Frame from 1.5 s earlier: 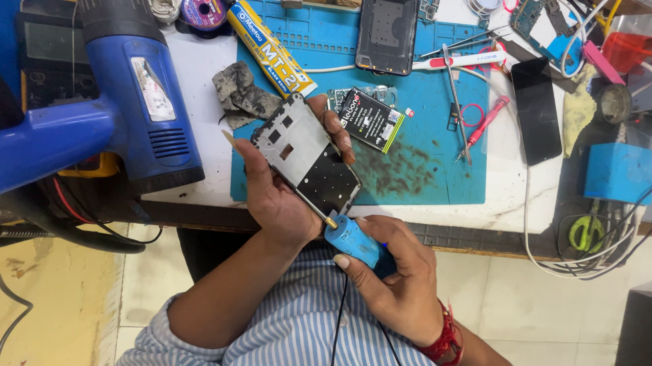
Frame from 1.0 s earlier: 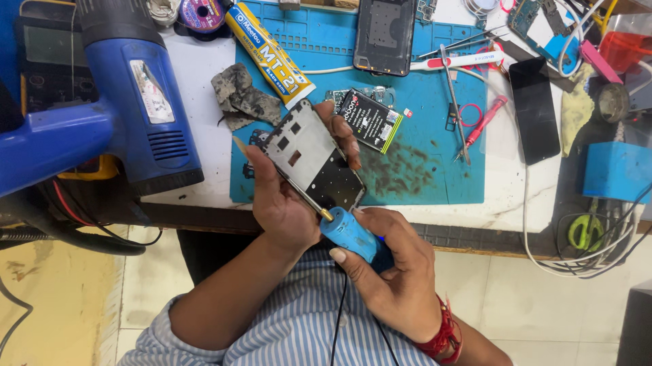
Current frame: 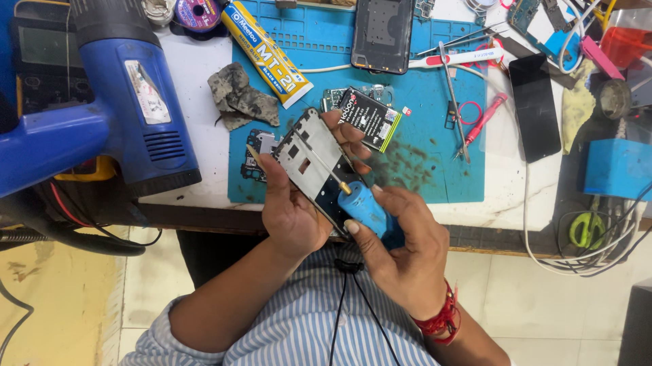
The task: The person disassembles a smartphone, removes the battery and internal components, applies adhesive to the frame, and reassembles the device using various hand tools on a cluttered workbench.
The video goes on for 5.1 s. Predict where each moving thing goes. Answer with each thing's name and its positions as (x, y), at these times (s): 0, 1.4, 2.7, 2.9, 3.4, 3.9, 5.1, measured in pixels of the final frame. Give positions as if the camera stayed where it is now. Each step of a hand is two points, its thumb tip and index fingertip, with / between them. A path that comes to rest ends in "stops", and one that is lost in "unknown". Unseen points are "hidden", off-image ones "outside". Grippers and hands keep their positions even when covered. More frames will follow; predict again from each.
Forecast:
phone mid-frame, black and silver: (318, 169) (292, 154) (385, 168) (370, 177) (296, 124) (287, 128) (308, 143)
blue rotary glue remover tool: (369, 213) (371, 260) (421, 199) (401, 188) (400, 242) (382, 250) (363, 240)
left hand: (254, 159)/(336, 121) (213, 138)/(301, 101) (284, 194)/(354, 125) (323, 129)/(392, 147) (221, 119)/(319, 94) (202, 141)/(303, 99) (250, 145)/(332, 102)
right hand: (352, 225)/(376, 193) (355, 272)/(372, 240) (422, 202)/(417, 166) (393, 210)/(402, 170) (382, 245)/(406, 220) (366, 258)/(387, 232) (346, 255)/(365, 225)

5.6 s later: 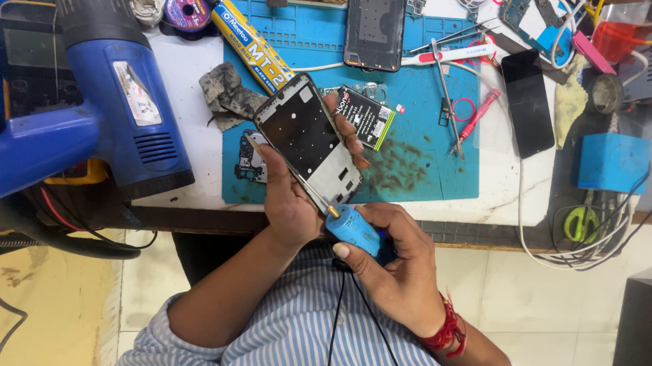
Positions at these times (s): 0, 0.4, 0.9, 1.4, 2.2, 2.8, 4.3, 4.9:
phone mid-frame, black and silver: (308, 142) (316, 145) (322, 148) (325, 153) (328, 156) (334, 166) (297, 182) (310, 169)
blue rotary glue remover tool: (357, 234) (357, 230) (356, 228) (362, 220) (362, 220) (389, 196) (471, 131) (511, 134)
black phone battery: (366, 118) (366, 118) (366, 118) (366, 118) (366, 118) (366, 118) (366, 118) (362, 77)
long thin metal tool: (447, 99) (447, 99) (447, 99) (447, 99) (447, 99) (447, 99) (404, 124) (411, 116)
left hand: (255, 149)/(331, 104) (268, 154)/(339, 108) (283, 162)/(344, 111) (286, 166)/(343, 108) (292, 174)/(350, 117) (291, 171)/(352, 123) (286, 167)/(309, 137) (318, 165)/(328, 139)
right hand: (339, 248)/(359, 215) (339, 244)/(360, 211) (340, 246)/(358, 213) (347, 236)/(371, 204) (344, 234)/(369, 204) (374, 203)/(400, 179) (436, 136)/(465, 118) (382, 88)/(388, 75)

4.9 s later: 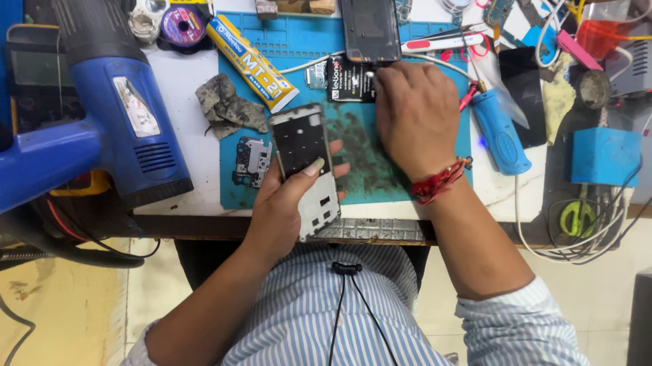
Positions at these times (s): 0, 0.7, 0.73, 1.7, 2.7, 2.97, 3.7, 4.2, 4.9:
phone mid-frame, black and silver: (306, 171) (328, 175) (331, 178) (348, 169) (372, 156) (372, 156) (372, 156) (372, 156) (381, 152)
pink blade cutter: (578, 52) (578, 52) (578, 52) (560, 41) (468, 127) (398, 171) (394, 208) (399, 220) hidden
long thin metal tool: (407, 117) (419, 109) stops
left hand: (313, 167)/(323, 142) (329, 170)/(333, 150) (332, 173)/(335, 151) (343, 193)/(336, 168) (378, 200)/(385, 172) (391, 165)/(412, 145) (355, 195)/(361, 185) (340, 198)/(342, 196) (337, 188)/(328, 140)
right hand: (373, 91)/(378, 79) (370, 190)/(365, 172) (369, 191)/(364, 173) (565, 47)/(570, 27) (486, 149)/(502, 134) (405, 194)/(410, 175) (388, 211)/(385, 201) (383, 215)/(381, 200) (349, 160)/(346, 148)

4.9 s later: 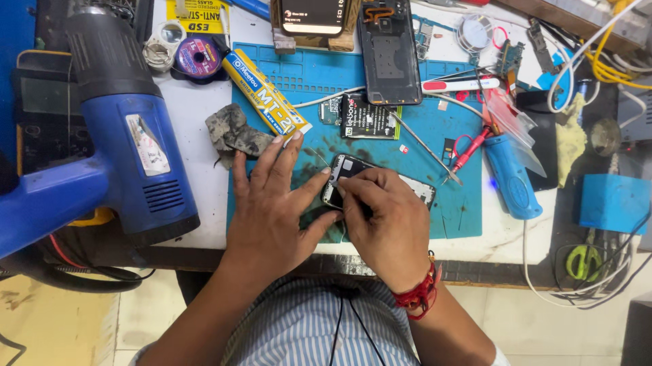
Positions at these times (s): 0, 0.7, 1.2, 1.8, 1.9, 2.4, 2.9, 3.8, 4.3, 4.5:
right hand: (346, 194)/(344, 182) (336, 202)/(333, 190) (338, 197)/(336, 186) (333, 202)/(331, 190) (334, 206)/(331, 194) (335, 205)/(332, 192) (338, 200)/(338, 191) (340, 217)/(329, 204) (335, 202)/(333, 191) (335, 201)/(332, 191)

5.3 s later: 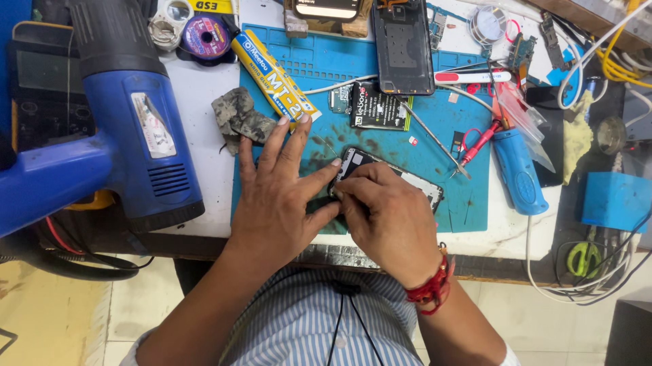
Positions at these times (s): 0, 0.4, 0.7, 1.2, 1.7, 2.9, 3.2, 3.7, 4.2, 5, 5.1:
phone mid-frame, black and silver: (386, 181) (386, 181) (386, 184) (385, 185) (384, 185) (374, 180) (386, 185) (374, 186) (382, 191) (363, 204) (364, 199)
pink blade cutter: hidden hidden hidden hidden (432, 227) (443, 189) (440, 217) (444, 194) hidden hidden hidden
left hand: (339, 212)/(338, 165) (338, 212)/(337, 165) (338, 211)/(336, 164) (338, 210)/(337, 164) (338, 212)/(337, 165) (341, 212)/(336, 164) (337, 211)/(336, 164) (341, 214)/(334, 166) (341, 210)/(325, 161) (359, 271)/(348, 192) (366, 264)/(351, 193)
right hand: (345, 197)/(342, 186) (344, 199)/(340, 187) (343, 193)/(341, 181) (344, 190)/(344, 179) (344, 194)/(342, 183) (345, 203)/(339, 194) (343, 195)/(342, 181) (346, 209)/(339, 200) (371, 222)/(391, 170) (406, 188)/(399, 161) (385, 165)/(383, 145)

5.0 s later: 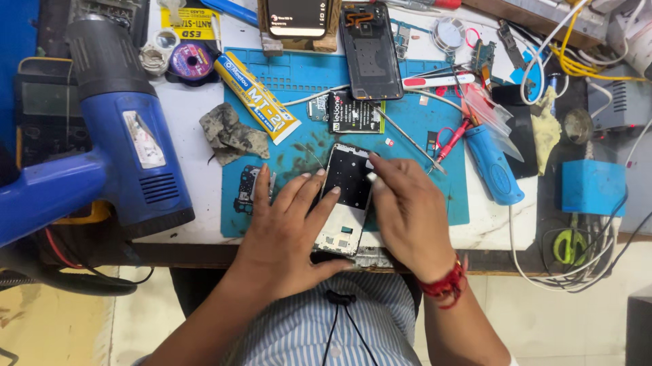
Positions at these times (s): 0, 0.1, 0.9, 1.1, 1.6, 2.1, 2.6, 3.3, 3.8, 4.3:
left hand: (348, 266)/(331, 191) (354, 259)/(333, 192) stops
right hand: (381, 180)/(372, 156) (361, 162)/(357, 144) (346, 143)/(344, 136) (345, 145)/(343, 138) (343, 145)/(339, 137) (345, 153)/(341, 146) (346, 153)/(342, 146) (344, 161)/(340, 154) (345, 169)/(340, 162) (341, 188)/(338, 179)

